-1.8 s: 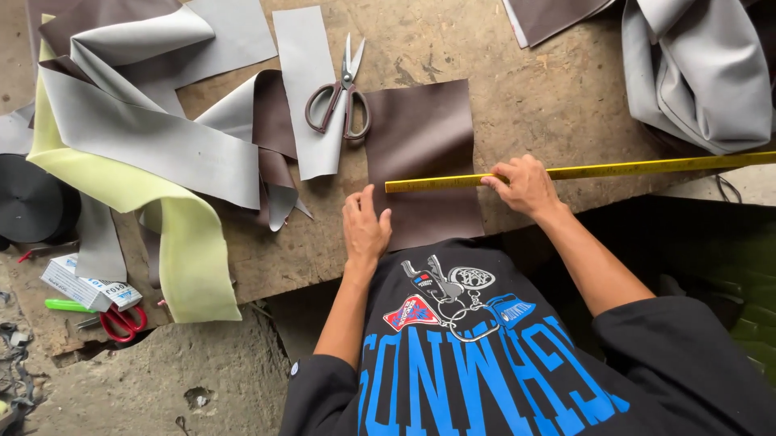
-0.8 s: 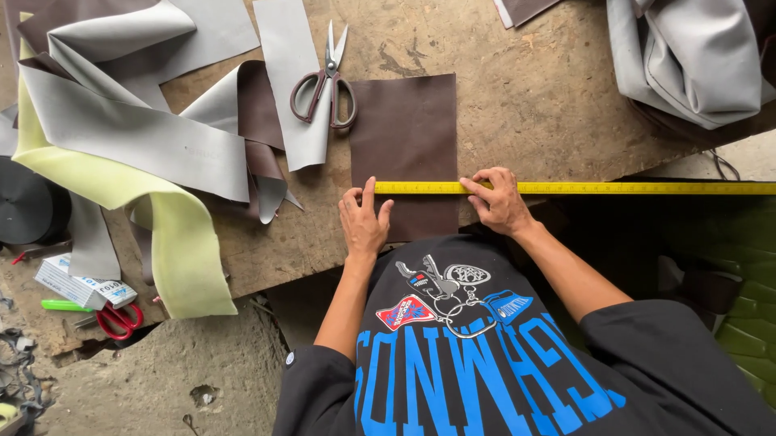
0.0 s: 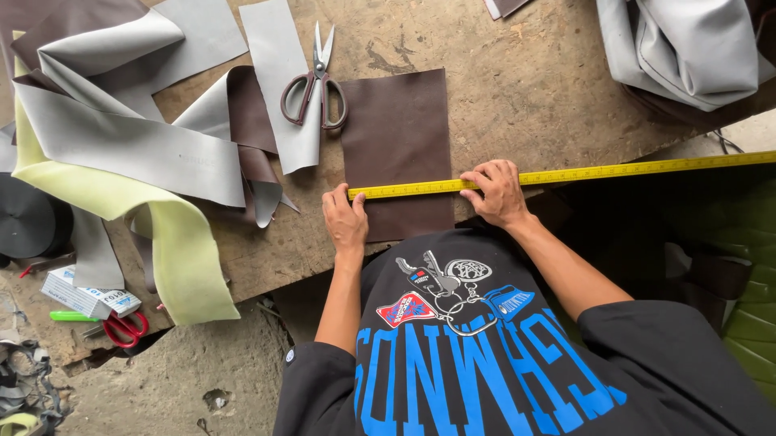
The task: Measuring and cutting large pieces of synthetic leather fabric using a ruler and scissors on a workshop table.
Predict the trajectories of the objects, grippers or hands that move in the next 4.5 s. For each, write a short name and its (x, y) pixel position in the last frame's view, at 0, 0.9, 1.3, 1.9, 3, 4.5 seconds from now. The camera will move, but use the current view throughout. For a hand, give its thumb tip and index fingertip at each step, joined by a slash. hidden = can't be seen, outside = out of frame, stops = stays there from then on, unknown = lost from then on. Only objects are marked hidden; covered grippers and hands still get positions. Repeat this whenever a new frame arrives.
long yellow ruler: (576, 174) (575, 173) (576, 169) (577, 148) (556, 123) (514, 111)
small brown leather piece with grey backing: (398, 155) (398, 155) (398, 155) (398, 155) (405, 173) (408, 170)
left hand: (363, 192)/(347, 186) (350, 192)/(347, 192) (348, 193)/(345, 192) (400, 239)/(394, 205) (386, 179)/(358, 145) (390, 196)/(371, 172)
right hand: (460, 192)/(464, 177) (459, 188)/(461, 174) (458, 187)/(459, 173) (483, 117)/(488, 104) (443, 77)/(441, 63) (440, 179)/(454, 140)

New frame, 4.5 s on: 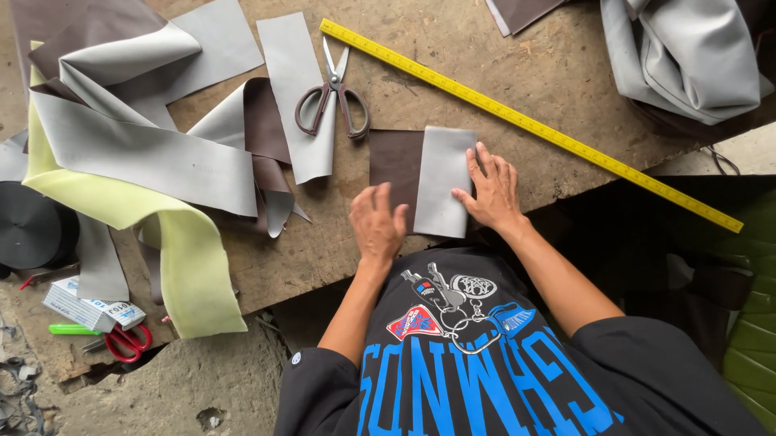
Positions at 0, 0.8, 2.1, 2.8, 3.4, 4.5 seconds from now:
small brown leather piece with grey backing: (422, 182) (423, 179) (418, 180) (408, 180) (405, 183) (450, 167)
left hand: (404, 207)/(386, 184) (435, 222)/(427, 194) (413, 221)/(401, 196) (372, 221)/(366, 204) (380, 214)/(369, 213) (417, 115)/(424, 112)
right hand: (453, 190)/(467, 152) (458, 223)/(474, 153) (412, 186)/(421, 156) (390, 195)/(378, 169) (415, 156)/(426, 128) (414, 187)/(405, 170)

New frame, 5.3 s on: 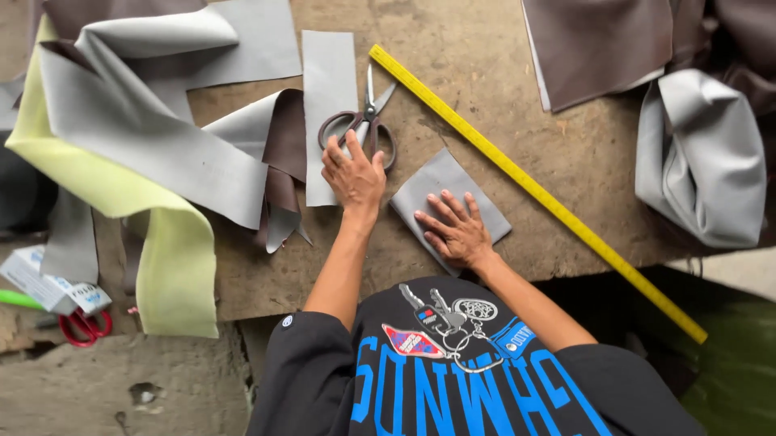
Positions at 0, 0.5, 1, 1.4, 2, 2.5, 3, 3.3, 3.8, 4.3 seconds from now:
brown-handled scissors: (366, 121) (370, 129) (430, 311) (477, 311) (469, 296) (461, 288) (459, 293) (454, 288) (447, 280) (441, 275)
left hand: (380, 156)/(349, 133) (385, 147)/(349, 138) (465, 324)/(454, 307) (499, 335)/(503, 308) (495, 314)/(496, 291) (486, 301)/(486, 279) (486, 306)/(487, 284) (479, 299)/(481, 277) (474, 292)/(475, 272) (467, 285)/(468, 267)

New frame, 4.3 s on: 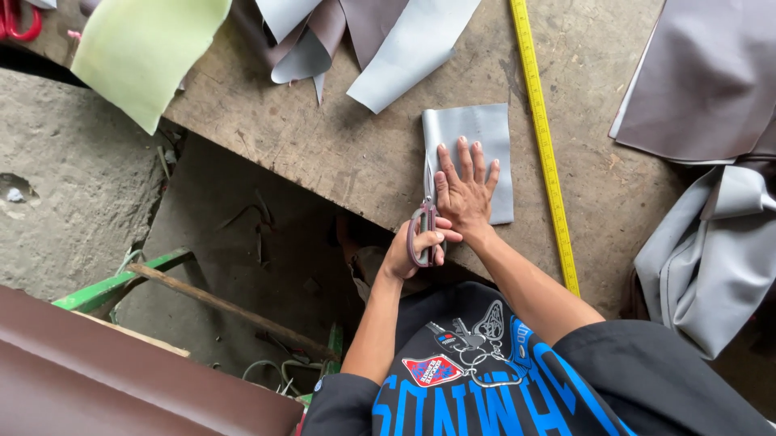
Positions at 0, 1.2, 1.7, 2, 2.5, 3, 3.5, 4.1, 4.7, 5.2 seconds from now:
brown-handled scissors: (427, 208) (432, 148) (431, 108) (362, 65) (336, 41) (412, 6) stops
small brown leather piece with grey backing: (468, 166) (468, 165) (469, 162) (464, 160) (458, 157) (467, 146) (453, 99) (393, 69) (479, 150) (495, 174)
long folded brown leather strip: (701, 79) (701, 79) (701, 79) (701, 79) (701, 79) (701, 79) (691, 58) (643, 81) stops
small piece of tape: hidden hidden hidden hidden hidden hidden (455, 80) hidden hidden (544, 181)
left hand: (442, 238)/(449, 225) (431, 198)/(440, 188) (428, 181)/(438, 176) (399, 145)/(387, 142) (318, 112)/(302, 90) (457, 224)/(471, 171) (434, 86)/(424, 85) (394, 59)/(386, 82) (503, 144)/(474, 167) (499, 159)/(470, 178)
right hand: (437, 176)/(440, 147) (435, 175)/(437, 146) (436, 173)/(437, 145) (431, 170)/(437, 142) (470, 190)/(513, 179) (461, 163)/(464, 160) (658, 129)/(648, 160) (559, 183)/(552, 201) (504, 170)/(503, 165) (529, 191)/(526, 199)

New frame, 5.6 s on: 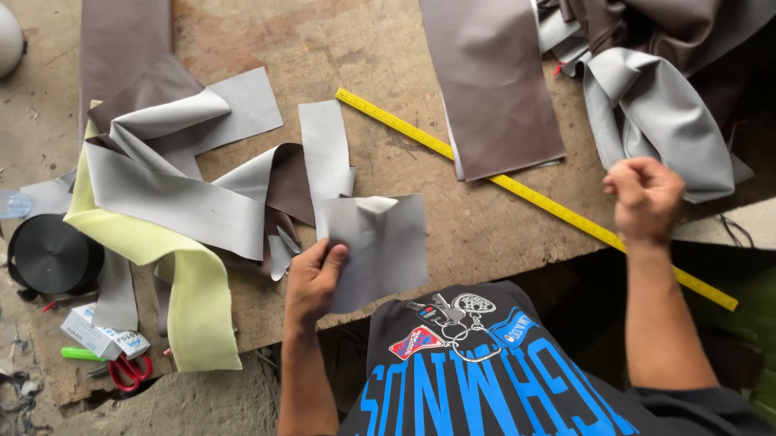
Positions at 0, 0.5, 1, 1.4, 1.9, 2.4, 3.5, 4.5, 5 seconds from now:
small brown leather piece with grey backing: (375, 249) (399, 261) (301, 259) (376, 221) (344, 230) (361, 250) (338, 242) (477, 108) (490, 106)
long folded brown leather strip: (491, 73) (491, 73) (491, 73) (491, 73) (491, 73) (491, 73) (480, 80) (532, 194) (537, 201)
small piece of tape: (377, 206) (425, 227) (588, 289) (559, 268) (559, 266) (559, 265) (559, 265) hidden hidden
left hand: (343, 248)/(335, 269) (375, 256)/(366, 281) (295, 253)/(302, 271) (327, 223)/(333, 236) (337, 222)/(344, 236) (356, 239)/(354, 227) (332, 246)/(331, 237) (435, 110)/(430, 117) (460, 71)/(429, 24)
right hand: (617, 169)/(610, 174) (431, 233)/(434, 236) (589, 293)/(597, 284) (554, 270)/(561, 265) (571, 256)/(567, 263) (556, 164)/(579, 167) (519, 176)/(537, 159) (586, 303)/(584, 305) (611, 315)/(605, 318)

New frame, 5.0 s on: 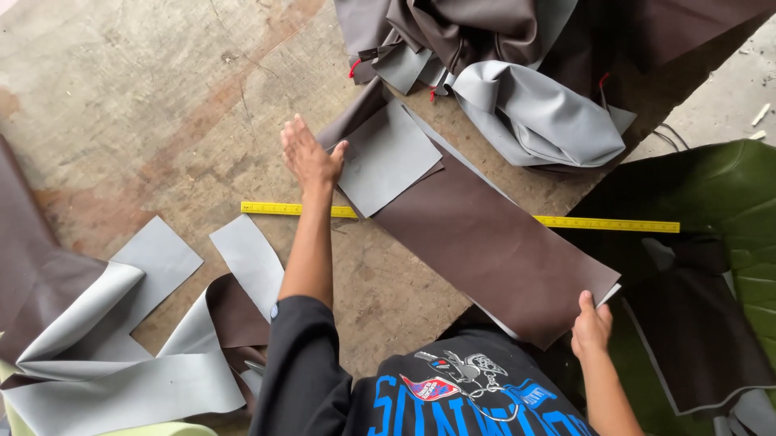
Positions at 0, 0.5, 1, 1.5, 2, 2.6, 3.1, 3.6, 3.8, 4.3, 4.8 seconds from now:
small brown leather piece with grey backing: (388, 159) (355, 252) (368, 283) (391, 283) (392, 282) (389, 280) (359, 281) (311, 333) (393, 281) (406, 265) (393, 273)
long folded brown leather strip: (470, 228) (488, 258) (468, 268) (473, 262) (482, 260) (481, 261) (487, 258) (421, 284) (431, 274) (434, 256) (428, 264)
left hand: (344, 142)/(294, 117) (308, 274)/(302, 286) (341, 283)/(323, 282) (362, 276)/(338, 281) (360, 276)/(343, 275) (365, 270)/(354, 276) (330, 285)/(317, 287) (285, 327)/(277, 317) (414, 282)/(373, 280) (355, 302)/(329, 303) (391, 299)/(373, 283)
right hand: (587, 291)/(584, 294) (651, 229)/(646, 241) (605, 193)/(605, 196) (613, 205)/(618, 215) (623, 192)/(632, 209) (619, 195)/(622, 205) (629, 190)/(633, 203) (524, 189)/(523, 186) (510, 192)/(513, 193) (482, 235)/(489, 225) (400, 279)/(393, 268)

